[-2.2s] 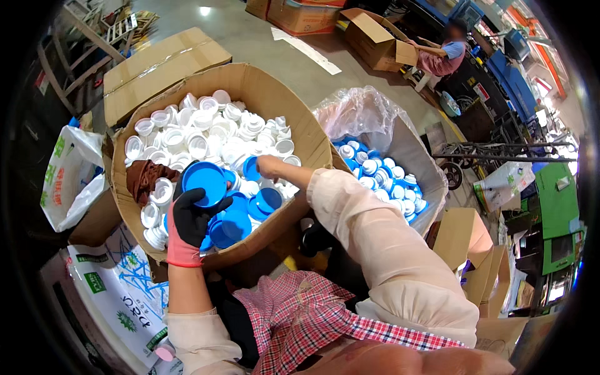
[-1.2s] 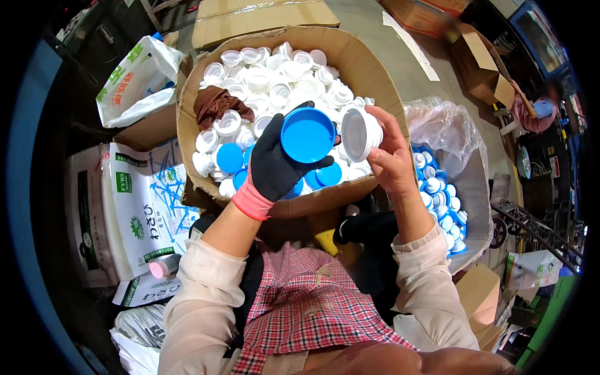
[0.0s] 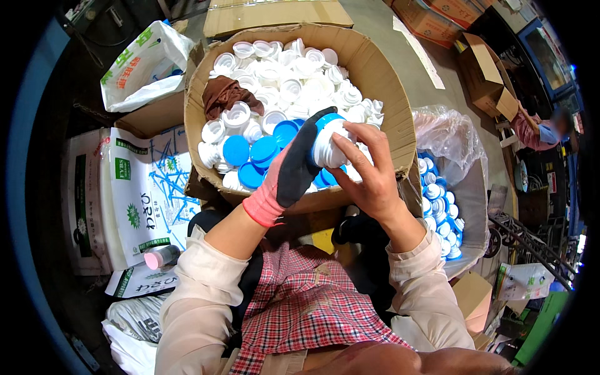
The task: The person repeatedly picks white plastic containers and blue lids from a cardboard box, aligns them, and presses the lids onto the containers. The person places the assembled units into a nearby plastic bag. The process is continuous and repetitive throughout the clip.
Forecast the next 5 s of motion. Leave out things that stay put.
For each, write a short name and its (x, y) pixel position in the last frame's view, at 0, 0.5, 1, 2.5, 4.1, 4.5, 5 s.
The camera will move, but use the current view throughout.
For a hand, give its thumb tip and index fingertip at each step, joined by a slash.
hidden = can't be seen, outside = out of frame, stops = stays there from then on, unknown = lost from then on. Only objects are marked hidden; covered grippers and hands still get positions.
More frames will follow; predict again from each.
blue plastic lid: (323, 131) (346, 142) (377, 137) hidden hidden hidden hidden
white plastic container: (332, 144) (350, 153) (376, 149) hidden hidden hidden hidden
blue plastic lid: hidden hidden hidden (283, 116) (308, 112) (308, 132) (313, 131)
white plastic container: hidden hidden hidden hidden (356, 131) (323, 143) (327, 144)
left hand: (328, 160)/(330, 119) (337, 173)/(321, 132) (317, 145)/(319, 125) (283, 119)/(281, 107) (319, 141)/(320, 108) (323, 155)/(315, 117) (325, 152)/(313, 108)
right hand: (339, 168)/(336, 138) (378, 114)/(356, 134) (383, 153)/(390, 129) (320, 111)/(330, 107) (360, 151)/(366, 107) (332, 168)/(319, 151) (326, 169)/(338, 132)

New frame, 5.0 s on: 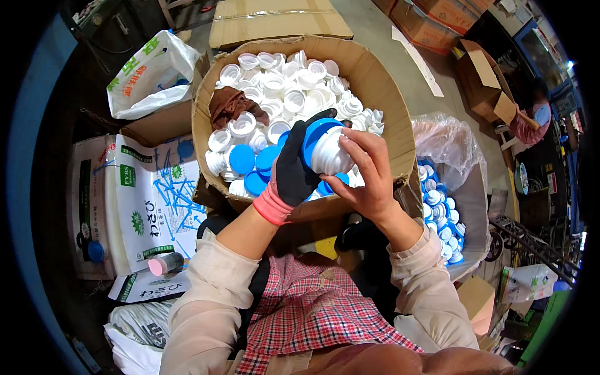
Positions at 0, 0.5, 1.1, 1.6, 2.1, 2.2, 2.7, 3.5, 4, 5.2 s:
blue plastic lid: (319, 140) (324, 139) (340, 152) (420, 160) hidden hidden hidden hidden hidden hidden
white plastic container: (333, 152) (335, 151) (345, 162) (419, 168) hidden hidden hidden hidden hidden hidden
left hand: (330, 160)/(319, 118) (318, 140)/(331, 120) (344, 175)/(338, 134) (322, 139)/(331, 120) (318, 139)/(326, 132) (313, 135)/(322, 128) (305, 132)/(310, 125) (280, 125)/(289, 119) (288, 130)/(295, 124) (262, 101)/(318, 102)
right hand: (331, 176)/(343, 140) (333, 176)/(346, 140) (371, 123)/(347, 138) (419, 181)/(430, 161) (437, 219)/(445, 218) (425, 186)/(430, 183) (339, 176)/(343, 174) (343, 145)/(343, 122) (371, 146)/(368, 134) (396, 154)/(383, 111)

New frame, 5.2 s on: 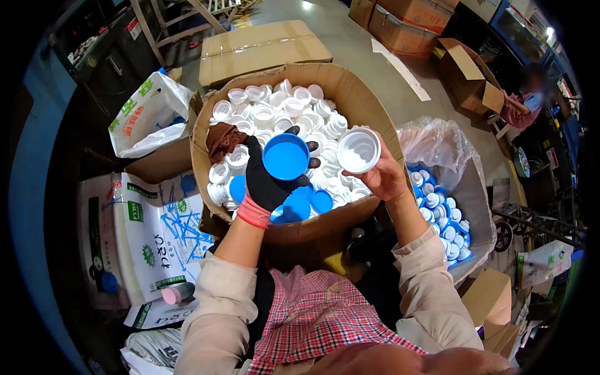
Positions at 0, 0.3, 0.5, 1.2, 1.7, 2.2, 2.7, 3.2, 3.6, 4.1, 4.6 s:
blue plastic lid: (286, 157) (297, 156) (296, 157) (291, 160) (291, 165) (298, 165) (303, 168) (306, 164) (306, 165) (330, 168) (379, 191)
white plastic container: (358, 151) (356, 162) (349, 172) (323, 191) (348, 152) (330, 177) (315, 174) (318, 172) (318, 172) (336, 175) (387, 198)
left hand: (249, 135)/(299, 129) (267, 137)/(302, 128) (271, 141)/(300, 134) (273, 147)/(293, 130) (262, 142)/(304, 138) (312, 175)/(308, 145) (316, 176)/(312, 149) (296, 163)/(308, 145) (323, 182)/(316, 147) (329, 185)/(318, 159) (358, 192)/(363, 183)
right hand: (375, 165)/(360, 128) (371, 180)/(357, 138) (357, 193)/(348, 153) (338, 205)/(322, 166) (354, 167)/(350, 139) (332, 195)/(331, 159) (317, 196)/(326, 156) (321, 195)/(327, 156) (323, 195)/(328, 156) (346, 149)/(332, 155) (401, 192)/(388, 183)

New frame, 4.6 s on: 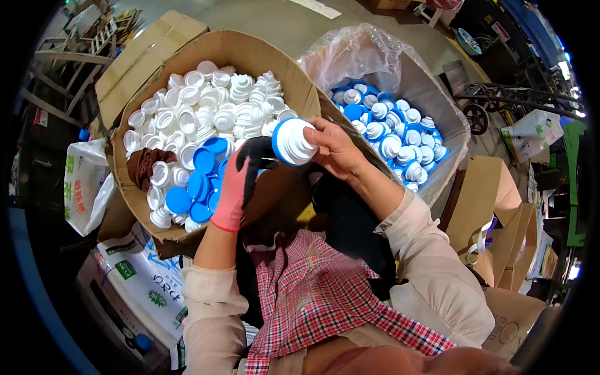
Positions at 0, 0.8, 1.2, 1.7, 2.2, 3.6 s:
blue plastic lid: (284, 140) (280, 141) (277, 143) (273, 135) (266, 135) hidden
white plastic container: (297, 142) (290, 148) (286, 150) (282, 142) (275, 142) hidden
left hand: (260, 153)/(266, 139) (280, 161)/(266, 141) (280, 160)/(265, 148) (275, 156)/(257, 137) (262, 146)/(251, 137) (157, 160)/(165, 152)
right hand: (306, 130)/(294, 124) (291, 116)/(286, 131) (290, 108)/(293, 135) (285, 104)/(280, 124) (267, 107)/(269, 122) (224, 147)/(223, 144)

